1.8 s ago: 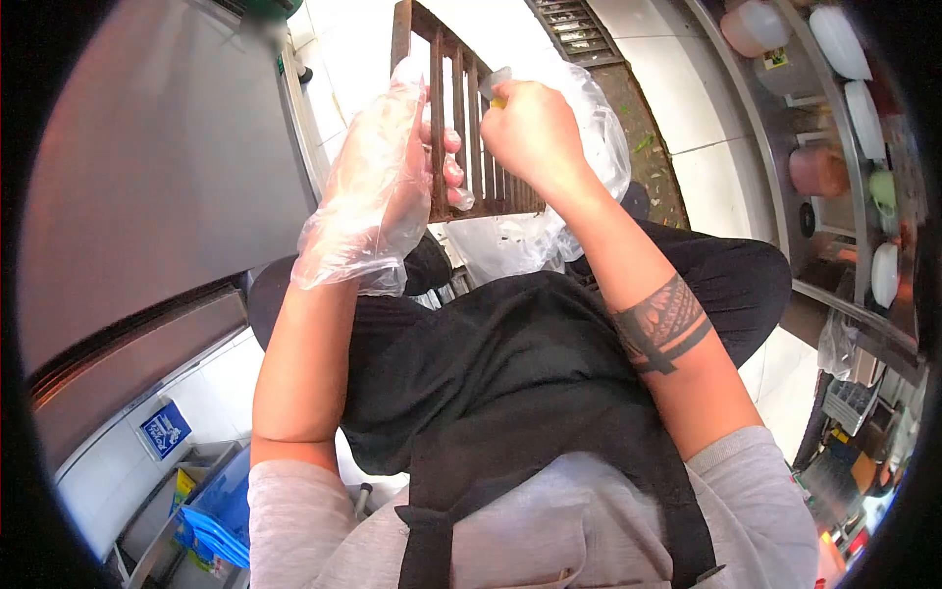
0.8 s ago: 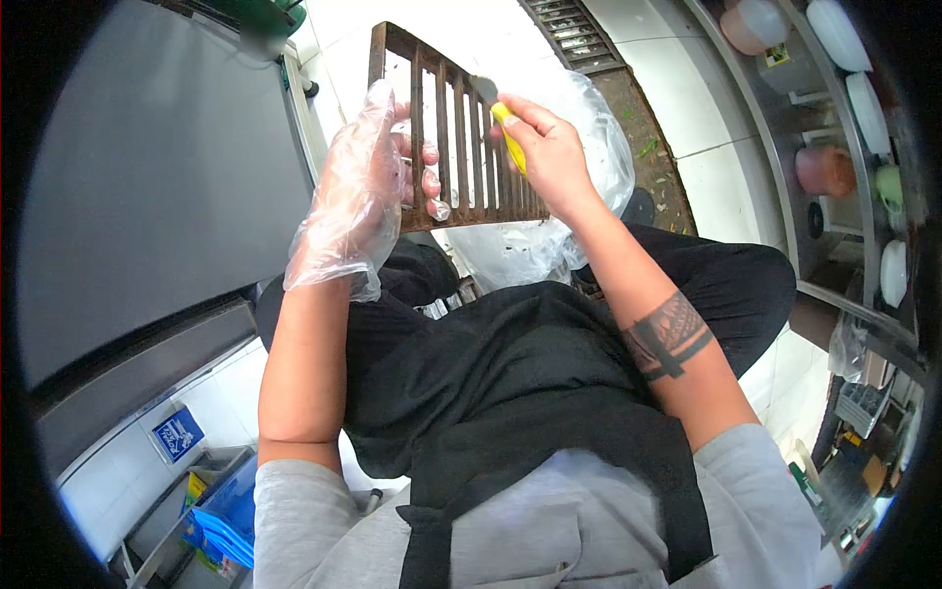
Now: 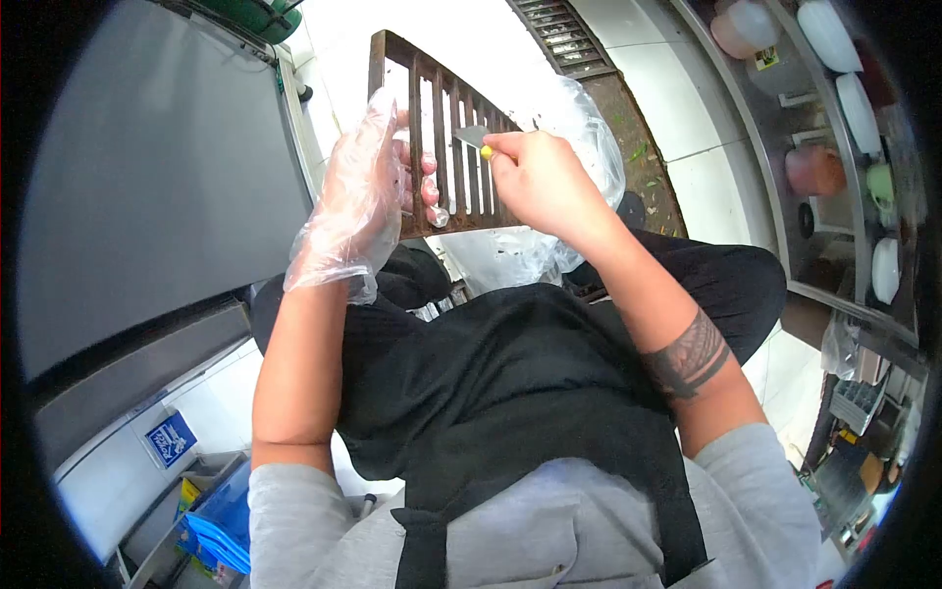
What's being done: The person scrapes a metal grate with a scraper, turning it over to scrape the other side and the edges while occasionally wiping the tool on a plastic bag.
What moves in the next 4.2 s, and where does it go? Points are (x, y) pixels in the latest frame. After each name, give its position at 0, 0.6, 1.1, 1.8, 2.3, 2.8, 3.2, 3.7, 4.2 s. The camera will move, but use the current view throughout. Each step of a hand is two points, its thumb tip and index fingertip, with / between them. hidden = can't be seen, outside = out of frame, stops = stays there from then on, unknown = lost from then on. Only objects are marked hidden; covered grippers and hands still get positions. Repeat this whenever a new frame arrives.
rusty metal grate: (453, 147) (454, 152) (460, 151) (465, 155) (461, 157) (455, 155) (443, 147) (441, 136) (443, 128)
yellow-handled scraper: (484, 149) (480, 166) (481, 252) (501, 238) (495, 244) (488, 199) (470, 211) (475, 190) (482, 188)
left hand: (388, 93)/(415, 120) (377, 96)/(412, 120) (376, 91)/(409, 118) (374, 91)/(402, 116) (376, 89)/(405, 115) (373, 88)/(403, 123) (379, 92)/(408, 122) (373, 83)/(402, 119) (381, 73)/(407, 110)
right hand: (494, 141)/(487, 127) (481, 171)/(468, 161) (494, 244)/(478, 229) (501, 224)/(481, 218) (496, 236)/(477, 227) (507, 213)/(497, 187) (498, 225)/(496, 207) (504, 204)/(491, 186) (513, 202)/(494, 174)

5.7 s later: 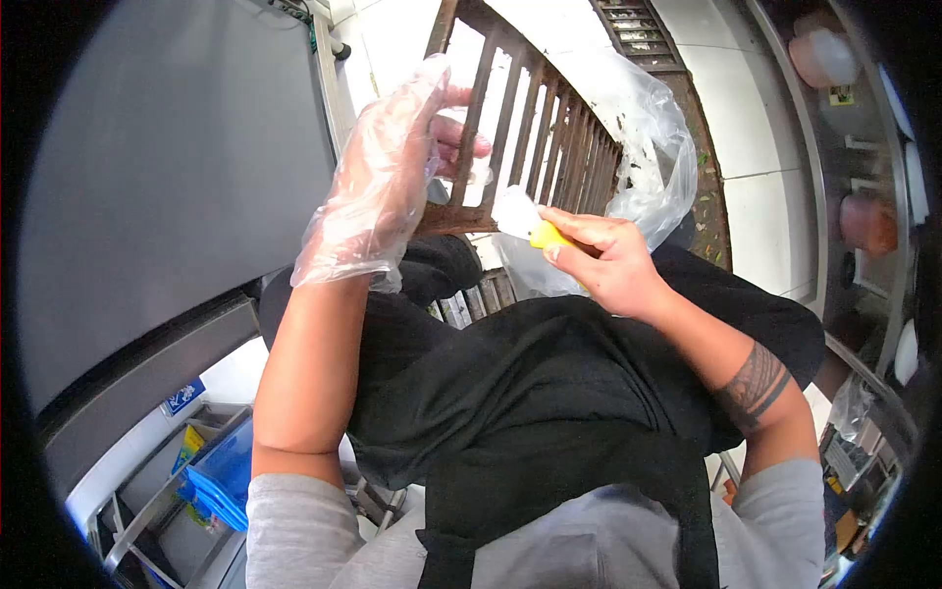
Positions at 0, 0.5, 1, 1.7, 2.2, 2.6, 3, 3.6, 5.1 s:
rusty metal grate: (523, 135) (512, 137) (522, 128) (524, 130) (522, 129) (518, 132) (518, 130) (516, 131) (523, 158)
yellow-handled scraper: (540, 233) (550, 217) (526, 219) (541, 229) (542, 216) (532, 174) (522, 181) (509, 199) (546, 200)
left hand: (443, 64)/(467, 99) (472, 108)/(468, 115) (452, 90)/(459, 97) (465, 88)/(463, 99) (460, 85)/(465, 99) (452, 78)/(468, 93) (455, 80)/(470, 93) (465, 87)/(475, 96) (490, 105)/(491, 122)
right hand: (553, 254)/(540, 211) (571, 238)/(552, 197) (537, 237)/(523, 204) (550, 246)/(533, 216) (559, 229)/(542, 196) (553, 180)/(529, 167) (571, 168)/(525, 165) (558, 180)/(517, 183) (573, 232)/(575, 228)

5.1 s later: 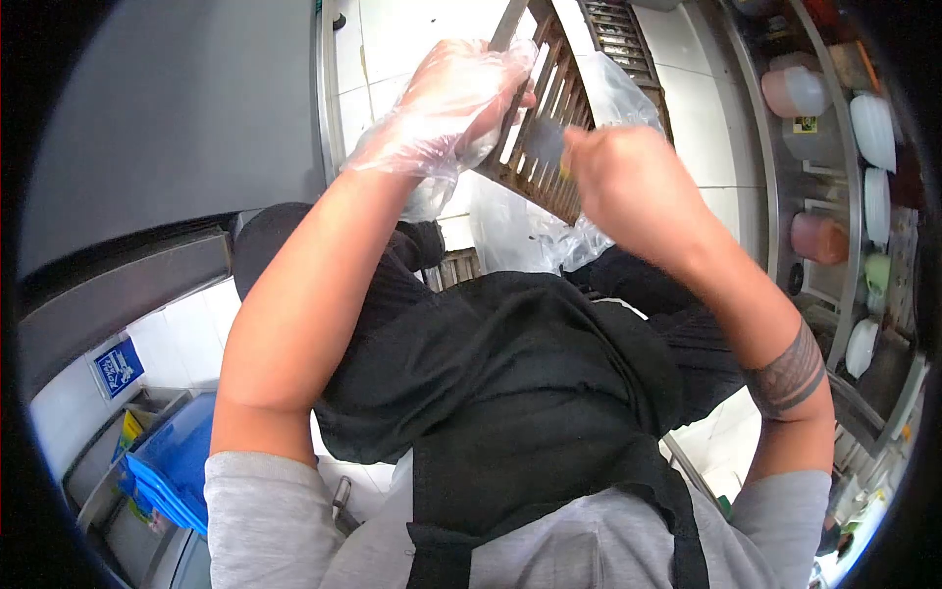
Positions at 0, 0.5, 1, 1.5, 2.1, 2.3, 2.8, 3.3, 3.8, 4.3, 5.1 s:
rusty metal grate: (542, 118) (552, 118) (546, 122) (550, 120) (556, 112) (559, 103) (567, 90) (566, 120) (567, 123) (554, 94) (517, 103)
yellow-handled scraper: (559, 156) (578, 125) (569, 123) (571, 150) (564, 144) (556, 164) (554, 177) (551, 195) (604, 203) (575, 196) (494, 94)
left hand: (526, 64)/(514, 84) (542, 66)/(517, 79) (547, 62)/(514, 91) (549, 58)/(516, 92) (546, 58)/(525, 83) (550, 59)/(527, 82) (551, 54)/(535, 77) (541, 63)/(533, 75) (531, 71)/(527, 74) outside/(530, 6) outside/(507, 6)
right hand: (583, 185)/(581, 185) (582, 133)/(590, 135) (573, 155)/(578, 154) (579, 179)/(584, 178) (572, 163)/(578, 165) (567, 179)/(578, 176) (569, 177)/(581, 170) (552, 191)/(540, 196) (604, 204)/(597, 181) (588, 207)/(579, 180) (538, 103)/(518, 92)

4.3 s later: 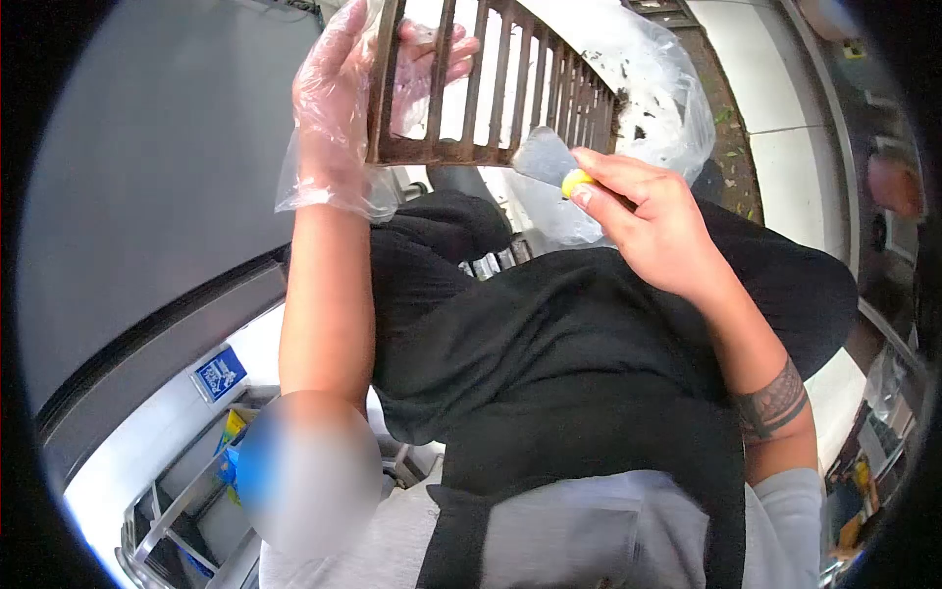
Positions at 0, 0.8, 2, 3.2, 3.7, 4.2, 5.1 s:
rusty metal grate: (497, 82) (474, 100) (499, 108) (497, 87) (499, 88) (511, 105) (523, 80)
yellow-handled scraper: (571, 180) (444, 101) (458, 93) (464, 115) (465, 119) (478, 106) (623, 93)
left hand: outside/(436, 2) outside/(425, 8) outside/(445, 13) (405, 6)/(438, 25) (413, 0)/(459, 17) outside/(460, 17) (408, 3)/(454, 27)
right hand: (584, 191)/(577, 160) (495, 94)/(469, 89) (505, 96)/(500, 91) (513, 99)/(478, 92) (510, 100)/(472, 92) (511, 118)/(491, 100) (657, 102)/(638, 82)

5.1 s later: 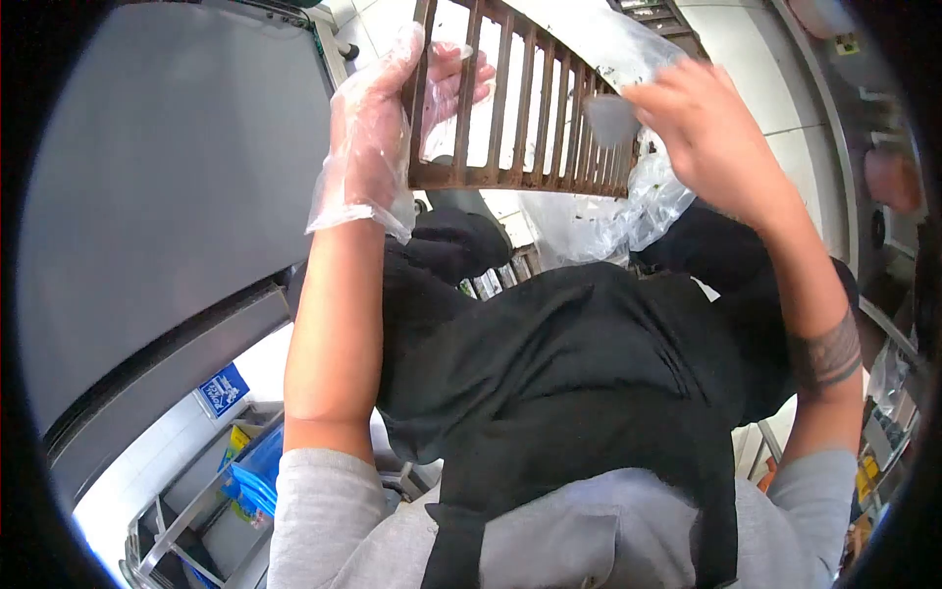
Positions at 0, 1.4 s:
rusty metal grate: (523, 106) (531, 205)
yellow-handled scraper: (621, 115) (577, 174)
left hand: (406, 28)/(452, 52) (432, 73)/(507, 126)
right hand: (655, 123)/(636, 104) (570, 147)/(572, 146)

